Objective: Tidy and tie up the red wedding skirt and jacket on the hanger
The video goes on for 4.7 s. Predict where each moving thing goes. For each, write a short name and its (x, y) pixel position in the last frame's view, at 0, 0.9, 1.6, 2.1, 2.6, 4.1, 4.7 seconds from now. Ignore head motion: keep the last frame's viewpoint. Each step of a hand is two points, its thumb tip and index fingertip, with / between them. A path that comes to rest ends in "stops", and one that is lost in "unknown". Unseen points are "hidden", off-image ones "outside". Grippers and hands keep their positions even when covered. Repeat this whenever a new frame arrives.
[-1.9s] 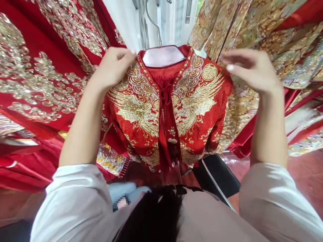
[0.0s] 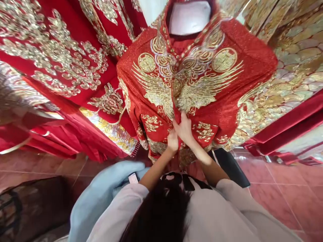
red jacket with gold phoenix embroidery: (182, 91) (180, 93) (178, 97) (177, 96) (179, 97) (179, 94) (180, 94)
left hand: (181, 129)/(181, 129) (158, 142)/(158, 143) (177, 149)/(173, 148) (181, 148)/(176, 143) (182, 146)/(179, 143) (181, 148)/(175, 144) (178, 149)/(175, 148)
right hand: (174, 121)/(176, 118) (193, 149)/(195, 147) (189, 162)/(189, 159) (191, 162)/(196, 157) (187, 148)/(188, 145) unknown

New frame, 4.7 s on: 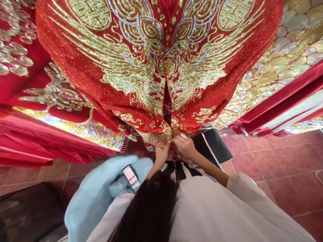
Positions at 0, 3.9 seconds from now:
right hand: (173, 141)/(172, 143) (180, 52)/(179, 83)

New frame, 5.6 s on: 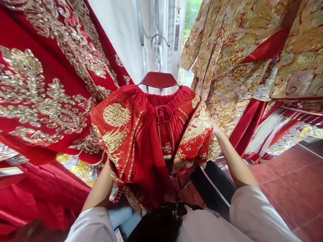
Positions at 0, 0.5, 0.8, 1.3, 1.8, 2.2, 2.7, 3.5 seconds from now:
red jacket with gold phoenix embroidery: hidden hidden hidden (223, 195) (207, 186) stops
red pleated wedding skirt: hidden (151, 137) (150, 132) (159, 131) (161, 130) (162, 131) (162, 132) (166, 136)

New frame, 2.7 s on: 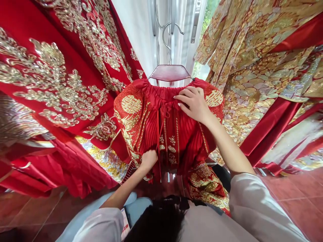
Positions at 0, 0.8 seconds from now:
left hand: (154, 153)/(154, 156) (166, 127)/(171, 122)
right hand: (181, 103)/(173, 100) (179, 164)/(187, 158)

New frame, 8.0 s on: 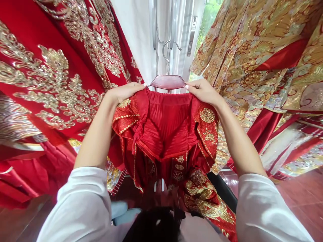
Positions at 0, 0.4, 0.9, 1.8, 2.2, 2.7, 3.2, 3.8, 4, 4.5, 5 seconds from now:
red pleated wedding skirt: (166, 136) (164, 134) (164, 138) (167, 136) (165, 135) (166, 135) (165, 135) (163, 130) (164, 132) stops
left hand: (147, 87)/(146, 97) (145, 87)/(141, 99) (147, 94)/(139, 99) (144, 91)/(138, 99) (140, 84)/(141, 95) (141, 94)/(137, 97) (153, 140)/(153, 143) (152, 140)/(149, 144) (164, 155)/(156, 151) (162, 165)/(165, 165) (163, 170)/(167, 171)

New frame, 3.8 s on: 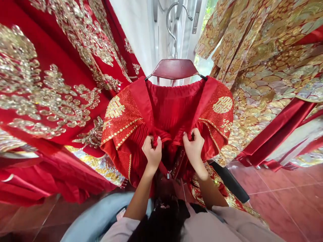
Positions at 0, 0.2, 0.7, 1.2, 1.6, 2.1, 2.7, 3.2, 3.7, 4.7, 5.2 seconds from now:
red pleated wedding skirt: (169, 128) (169, 129) (170, 127) (170, 129) (171, 131) stops
left hand: (158, 139)/(155, 144) (170, 152)/(161, 149) (168, 161)/(170, 160) (170, 166)/(173, 166) (170, 168)/(173, 167) (169, 167)/(172, 166) (166, 160)/(169, 161) (166, 154)/(165, 152) (170, 153)/(171, 151) (171, 158)/(173, 158) (167, 151)/(172, 153)
right hand: (186, 133)/(189, 138) (188, 134)/(191, 138) (183, 157)/(185, 157) (172, 166)/(173, 165) (170, 165)/(171, 170) (172, 160)/(171, 165) (169, 159)/(169, 165) (169, 150)/(168, 157) (172, 142)/(170, 145) (166, 139)/(169, 149) (171, 158)/(171, 164)

